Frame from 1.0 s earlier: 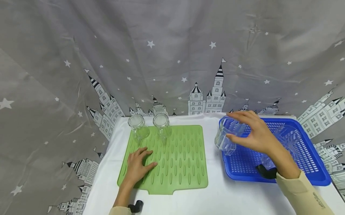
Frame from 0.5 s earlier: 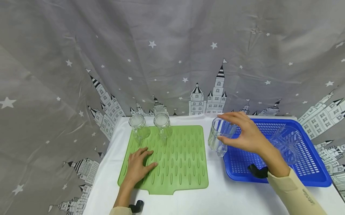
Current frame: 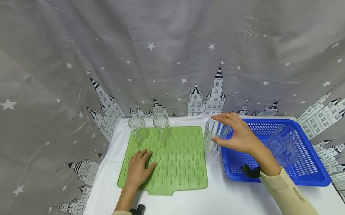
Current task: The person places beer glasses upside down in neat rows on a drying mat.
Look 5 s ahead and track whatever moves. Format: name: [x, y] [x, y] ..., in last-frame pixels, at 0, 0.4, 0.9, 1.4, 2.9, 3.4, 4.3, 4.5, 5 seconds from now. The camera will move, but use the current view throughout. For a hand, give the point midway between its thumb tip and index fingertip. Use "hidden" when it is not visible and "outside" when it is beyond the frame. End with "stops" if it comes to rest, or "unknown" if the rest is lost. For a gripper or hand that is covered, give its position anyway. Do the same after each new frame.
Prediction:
clear glass beer mug: [215, 136] [213, 138] [207, 142] [202, 146] [193, 152] [192, 151] [184, 156] [183, 155] [184, 148]
left hand: [148, 158] [151, 154] [163, 153] [178, 155] [188, 157] [181, 155] [177, 149] [178, 149] [179, 141]
right hand: [206, 129] [203, 131] [197, 135] [191, 139] [183, 146] [193, 142] [198, 136] [198, 136] [205, 138]

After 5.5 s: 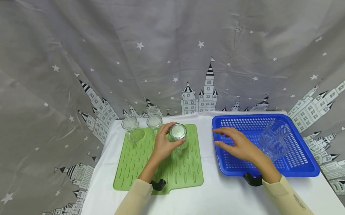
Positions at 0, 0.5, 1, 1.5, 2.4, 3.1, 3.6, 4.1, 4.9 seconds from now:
clear glass beer mug: [179, 138] [179, 132] [181, 128] [181, 125] stops
clear glass beer mug: [271, 148] [271, 148] [271, 148] [271, 148] [271, 148] [271, 148] [266, 148] [264, 149] [254, 147]
left hand: [175, 131] [174, 126] [177, 122] [176, 118] [168, 127] [153, 154] [135, 164] [136, 166] [136, 167]
right hand: [208, 137] [223, 141] [244, 143] [260, 143] [262, 142] [262, 142] [263, 144] [260, 145] [248, 140]

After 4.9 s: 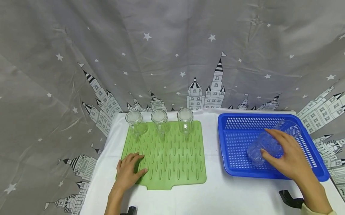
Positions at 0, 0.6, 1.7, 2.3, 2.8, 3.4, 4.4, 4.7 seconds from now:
clear glass beer mug: [264, 149] [257, 145] [236, 139] [225, 139] [216, 141] [207, 141] [190, 152] [187, 154]
left hand: [139, 162] [139, 162] [139, 162] [139, 162] [139, 162] [150, 157] [181, 154] [182, 156]
right hand: [256, 140] [248, 138] [228, 132] [216, 132] [206, 135] [196, 137] [178, 147] [175, 150]

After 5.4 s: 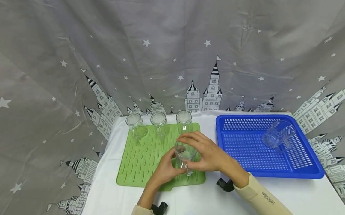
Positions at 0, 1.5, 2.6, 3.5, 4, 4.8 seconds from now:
clear glass beer mug: [186, 155] [185, 152] [160, 156] [146, 149] stops
left hand: [180, 158] [166, 154] [155, 150] [141, 141] [139, 141] [136, 143]
right hand: [175, 150] [190, 144] [191, 144] [197, 141] [199, 141] [218, 135]

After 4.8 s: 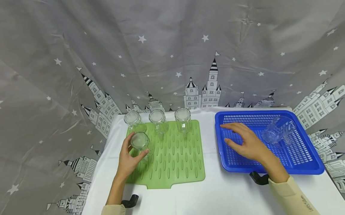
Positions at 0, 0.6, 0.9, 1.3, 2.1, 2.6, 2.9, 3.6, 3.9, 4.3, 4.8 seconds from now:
clear glass beer mug: [277, 130] [277, 130] [277, 130] [277, 130] [277, 130] [275, 131] [276, 132] [274, 133] [271, 132] [265, 130] [257, 128]
left hand: [135, 141] [132, 143] [131, 147] [131, 154] [135, 161] [135, 161] [135, 162] [134, 163] [133, 164] [135, 165] [139, 168]
right hand: [217, 133] [241, 127] [256, 122] [267, 120] [269, 121] [271, 123] [271, 124] [265, 124] [260, 122] [255, 122] [246, 121]

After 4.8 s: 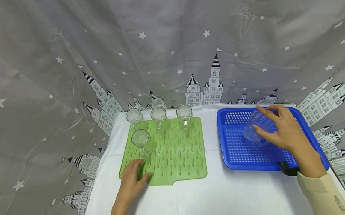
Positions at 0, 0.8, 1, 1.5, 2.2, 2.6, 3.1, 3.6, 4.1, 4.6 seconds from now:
clear glass beer mug: [259, 126] [246, 127] [243, 128] [236, 128] [225, 129] [218, 130] [208, 133] [197, 139] [192, 145] [189, 146]
left hand: [141, 165] [144, 169] [147, 168] [156, 161] [163, 159] [166, 157] [175, 153] [182, 148] [187, 149] [177, 149]
right hand: [249, 118] [235, 119] [232, 120] [226, 120] [215, 122] [207, 124] [194, 127] [184, 134] [178, 139] [185, 135]

